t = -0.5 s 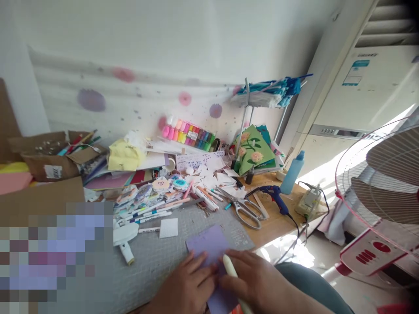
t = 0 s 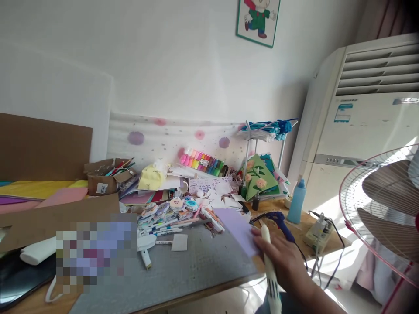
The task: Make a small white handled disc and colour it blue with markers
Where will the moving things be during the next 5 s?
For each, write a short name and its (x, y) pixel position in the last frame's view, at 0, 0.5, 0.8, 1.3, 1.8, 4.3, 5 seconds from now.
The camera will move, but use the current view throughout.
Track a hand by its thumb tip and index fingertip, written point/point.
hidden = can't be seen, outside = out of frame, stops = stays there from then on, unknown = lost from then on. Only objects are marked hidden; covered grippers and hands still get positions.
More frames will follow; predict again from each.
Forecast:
purple paper sheet: (239, 229) (214, 198) stops
cream multicolour pen: (271, 270) (217, 222) (230, 225) (250, 215) hidden (249, 218) (249, 218)
right hand: (258, 246)/(252, 241) (216, 212)/(211, 208) (234, 217)/(231, 214) (253, 222)/(256, 220) (225, 217)/(226, 212) (232, 257)/(227, 259) (184, 247)/(178, 234)

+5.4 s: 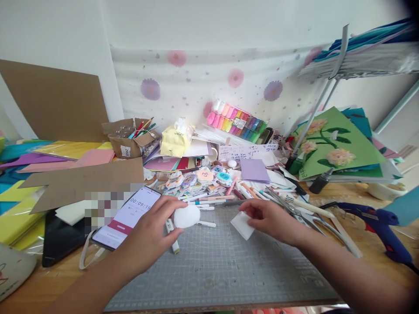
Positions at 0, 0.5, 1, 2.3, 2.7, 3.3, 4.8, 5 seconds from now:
white disc with handle: (187, 216) (246, 213) (234, 213) (232, 210) (224, 204) (227, 215) (224, 216) (223, 215)
small white square pad: (243, 225) hidden hidden hidden (257, 219) stops
left hand: (177, 225)/(186, 210) (235, 221)/(248, 208) (236, 214)/(233, 212) (229, 208)/(231, 202) (226, 201)/(224, 197) (228, 218)/(229, 213) (228, 218)/(232, 212) (229, 218)/(232, 212)
right hand: (249, 222)/(239, 217) (254, 214)/(247, 208) (241, 218)/(239, 206) (249, 231)/(242, 211) (245, 251)/(252, 258) outside (276, 303)/outside (271, 271)/(277, 274)

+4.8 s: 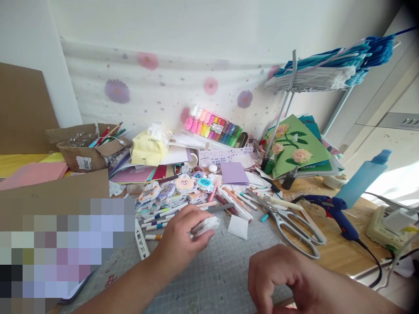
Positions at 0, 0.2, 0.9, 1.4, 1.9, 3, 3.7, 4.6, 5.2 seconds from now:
right hand: outside (256, 281)/(262, 283) (256, 248)/(257, 249) (258, 254)/(262, 245) (265, 257)/(268, 247) (273, 253)/(279, 247) (269, 246)/(278, 242) (259, 230)/(259, 235) (256, 230)/(267, 234)

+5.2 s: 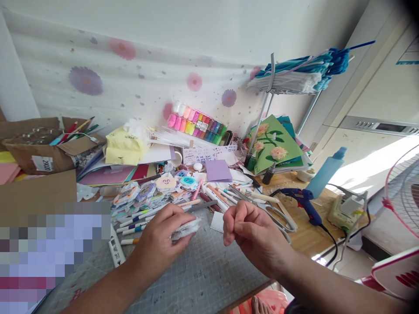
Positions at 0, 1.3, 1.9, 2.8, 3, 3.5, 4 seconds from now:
white disc with handle: (186, 229) (192, 237) (202, 237) (201, 229) (200, 227) (196, 252) (211, 242)
left hand: (188, 229)/(196, 221) (193, 239)/(198, 232) (194, 241)/(198, 234) (194, 229)/(191, 227) (195, 235)/(196, 221) (196, 230)/(194, 236) (202, 233)/(200, 227)
right hand: (232, 226)/(243, 229) (204, 242)/(198, 231) (207, 239)/(204, 231) (206, 230)/(206, 223) (201, 233)/(210, 237) (202, 248)/(208, 250) (215, 234)/(214, 223)

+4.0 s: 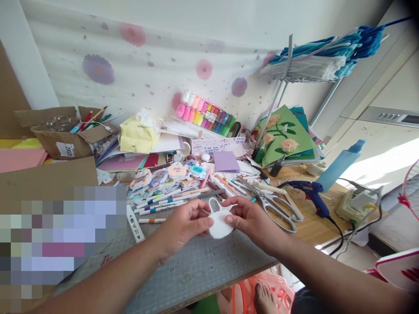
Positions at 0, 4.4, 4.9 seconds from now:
white disc with handle: (221, 223) (216, 237) (216, 237)
right hand: (226, 216)/(223, 208) (234, 217)/(226, 224) (260, 293)/(268, 306)

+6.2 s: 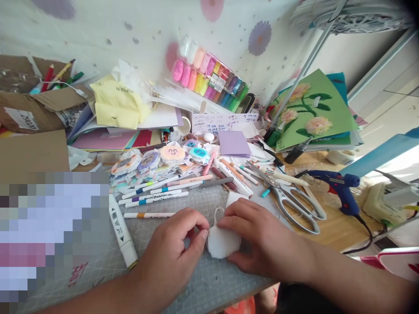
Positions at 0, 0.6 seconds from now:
left hand: (204, 228)/(208, 237) (213, 236)/(214, 237)
right hand: (231, 255)/(217, 230) (238, 249)/(225, 235)

